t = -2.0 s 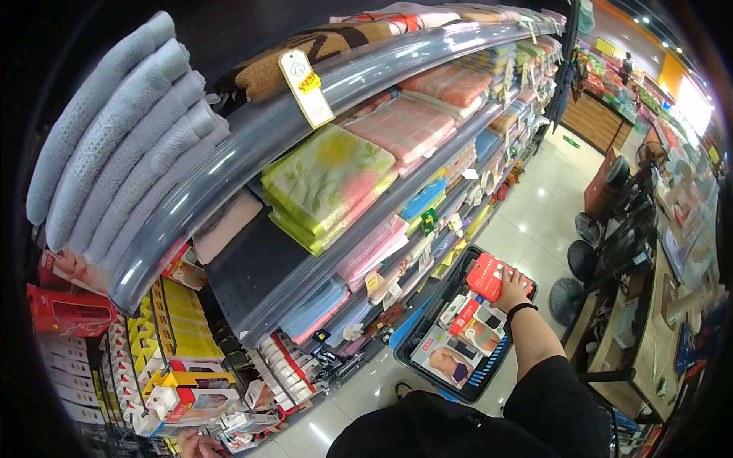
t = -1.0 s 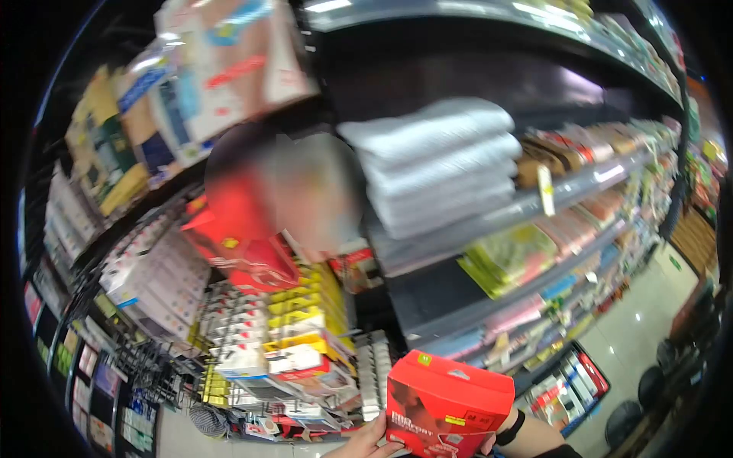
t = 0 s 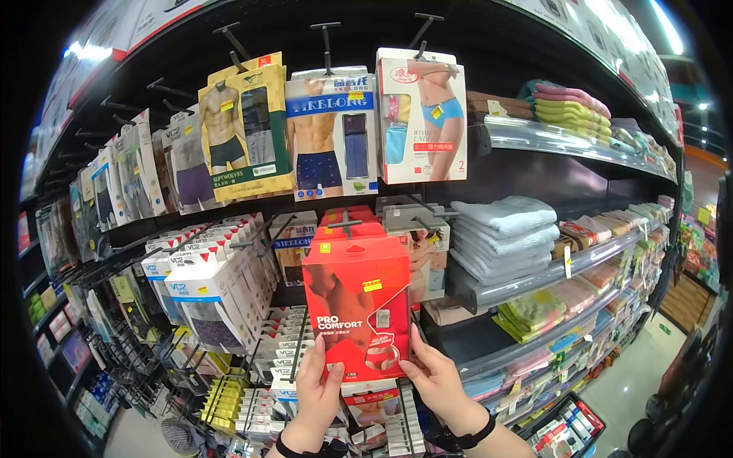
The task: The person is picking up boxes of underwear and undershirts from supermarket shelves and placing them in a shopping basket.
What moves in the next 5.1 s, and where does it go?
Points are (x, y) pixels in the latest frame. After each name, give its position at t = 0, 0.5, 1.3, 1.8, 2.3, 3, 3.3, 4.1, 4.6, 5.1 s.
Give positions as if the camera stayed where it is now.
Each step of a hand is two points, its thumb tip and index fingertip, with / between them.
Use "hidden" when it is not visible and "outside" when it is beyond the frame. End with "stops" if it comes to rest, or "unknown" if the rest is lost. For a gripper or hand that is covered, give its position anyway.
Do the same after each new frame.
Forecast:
red Pro Comfort underwear box: (359, 307) (345, 301) (349, 277) stops
small white underwear box with red band: (547, 433) (547, 433) (547, 433) (552, 429) (529, 418) (434, 409) (429, 393) (406, 343) (406, 315) (406, 315)
left hand: (341, 364)/(320, 333) (339, 355)/(314, 327) (375, 375)/(368, 357) (427, 385)/(422, 383) (433, 421)/(438, 412) (445, 436)/(440, 421) (431, 417)/(425, 409) (419, 360)/(418, 362) (464, 412)/(465, 411) (477, 415)/(478, 415)
right hand: (401, 364)/(410, 323) (404, 363)/(409, 318) (507, 441)/(501, 437) (554, 437)/(576, 410) (541, 428)/(544, 387) (467, 416)/(474, 387) (463, 404)/(462, 392) (520, 436)/(521, 432) (545, 439)/(565, 417) (547, 438)/(569, 415)

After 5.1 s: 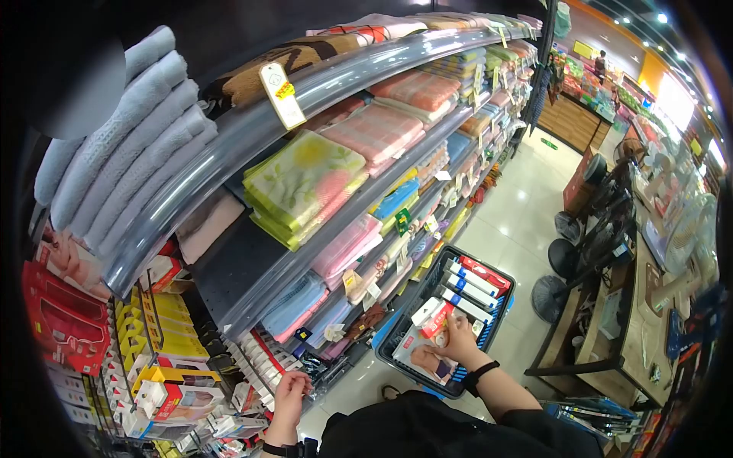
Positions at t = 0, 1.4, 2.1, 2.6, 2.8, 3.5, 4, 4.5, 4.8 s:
small white underwear box with red band: (435, 321) (219, 369) (179, 312) (179, 312) (179, 312) (179, 312) (179, 312) hidden hidden
small white underwear box with red band: hidden (413, 403) (437, 327) (422, 327) (351, 369) (228, 426) (210, 388) (192, 343) (183, 319)
small white underwear box with red band: hidden hidden hidden hidden (445, 337) (445, 337) (445, 337) (445, 337) (436, 319)
left hand: (302, 379)/(305, 376) (221, 414)/(224, 402) (232, 371)/(237, 367) (265, 394)/(269, 391) (298, 416)/(296, 406) (270, 444)/(258, 426) (227, 414)/(232, 403) (202, 381)/(211, 374) (230, 366)/(237, 362)
right hand: (432, 352)/(450, 312) (241, 403)/(239, 384) (433, 342)/(440, 321) (427, 355)/(439, 313) (377, 402)/(372, 340) (277, 419)/(269, 401) (251, 397)/(250, 384) (340, 378)/(335, 369) (421, 344)/(425, 325)

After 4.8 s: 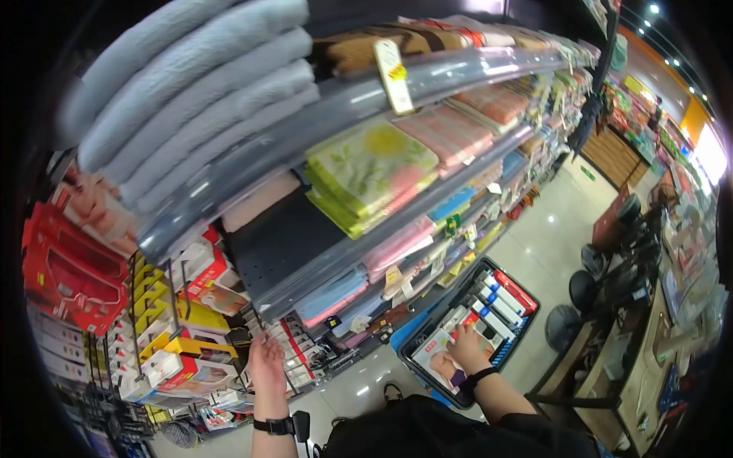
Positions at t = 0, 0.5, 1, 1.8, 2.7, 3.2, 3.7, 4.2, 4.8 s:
small white underwear box with red band: (464, 324) (463, 324) (459, 326) (255, 372) (213, 301) (216, 287) stops
small white underwear box with red band: hidden hidden hidden (455, 348) (455, 348) (463, 332) (468, 334) (419, 351) (249, 387)
left hand: (253, 340)/(261, 337) (280, 372)/(283, 370) (289, 389)/(293, 386) (269, 423)/(260, 406) (238, 343)/(246, 338) (283, 367)/(286, 364) (296, 379)/(298, 373) (313, 409)/(313, 392) (286, 421)/(271, 399)
right hand: (445, 345)/(453, 327) (462, 344)/(480, 315) (454, 349)/(475, 310) (283, 395)/(280, 358) (396, 358)/(396, 353) (464, 354)/(481, 323) (470, 357)/(482, 323) (434, 382)/(439, 331) (308, 403)/(299, 361)

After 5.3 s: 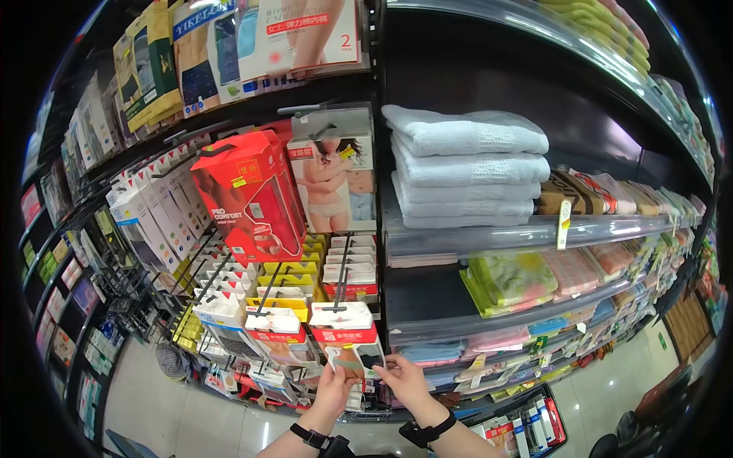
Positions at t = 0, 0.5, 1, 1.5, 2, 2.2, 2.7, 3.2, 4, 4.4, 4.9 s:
small white underwear box with red band: (346, 340) (351, 325) (357, 286) stops
white and blue Yikelong underwear box: (521, 435) (521, 435) (523, 423) (518, 422) (391, 417) (355, 409) (291, 387) (231, 391) (199, 384) (200, 350) (167, 226)
left hand: (340, 364)/(346, 355) (336, 348)/(345, 343) (364, 352)/(369, 355) (355, 381)/(360, 383) (367, 448)/(375, 432) (349, 442)/(356, 429) (264, 421)/(272, 408) (200, 413)/(208, 400) (180, 406)/(184, 393) (169, 376)/(168, 354) (139, 280)/(131, 251)
right hand: (377, 368)/(381, 361) (390, 386)/(387, 374) (510, 420)/(514, 416) (520, 426)/(522, 415) (425, 440)/(415, 432) (396, 436)/(387, 422) (301, 421)/(311, 384) (218, 413)/(230, 392) (195, 413)/(202, 391) (195, 388)/(206, 359) (165, 281)/(169, 248)

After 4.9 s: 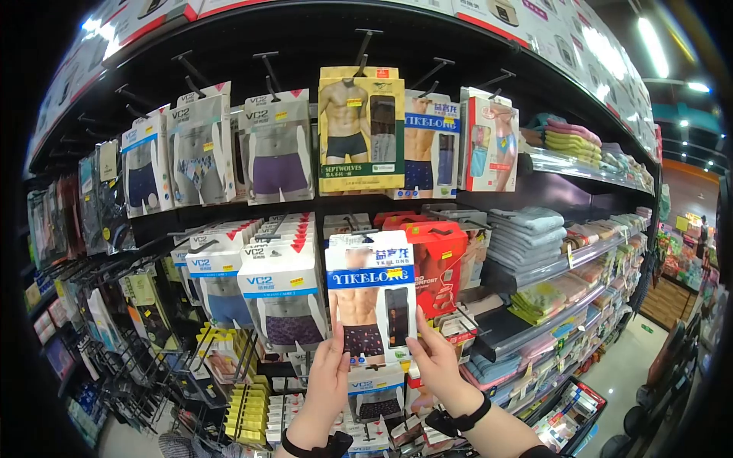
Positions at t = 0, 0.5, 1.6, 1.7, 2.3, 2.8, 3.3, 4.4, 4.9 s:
white and blue Yikelong underwear box: (371, 298) (368, 287) (360, 273) (360, 273) (360, 273) (360, 273) (360, 273) hidden hidden
white and blue Yikelong underwear box: hidden hidden (585, 387) (587, 384) (584, 386) (562, 364) (427, 356) (363, 274) (363, 274)
left hand: (348, 359)/(341, 326) (360, 340)/(350, 306) (463, 378)/(457, 375) (476, 374)/(470, 371) (510, 364)/(508, 361) (496, 375)/(496, 371) (448, 402)/(409, 379) (370, 362)/(357, 348) unknown
right hand: (407, 344)/(418, 310) (410, 360)/(410, 331) (578, 402)/(582, 398) (585, 399)/(587, 396) (586, 401)/(585, 400) (589, 366)/(582, 364) (491, 372)/(487, 356) (502, 384)/(498, 377) unknown

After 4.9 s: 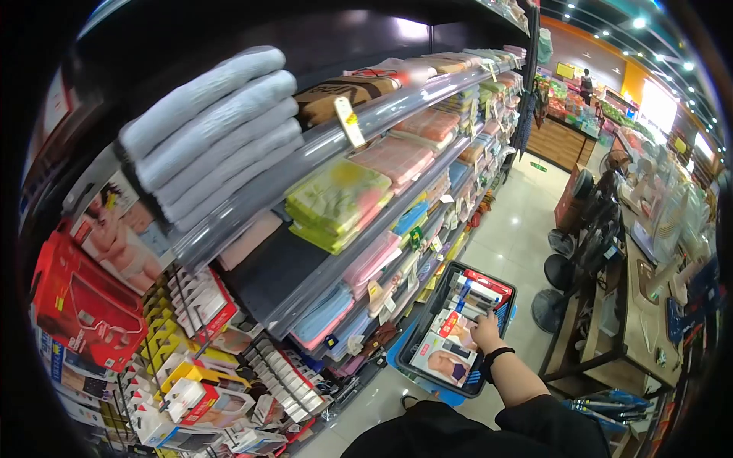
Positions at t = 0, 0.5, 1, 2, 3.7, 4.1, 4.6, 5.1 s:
white and blue Yikelong underwear box: (481, 292) (473, 292) (464, 291) (129, 443) hidden hidden (72, 384) (72, 384)
red Pro Comfort underwear box: (489, 284) (489, 284) (489, 284) (489, 284) (485, 287) (482, 301) (345, 415) (115, 400)

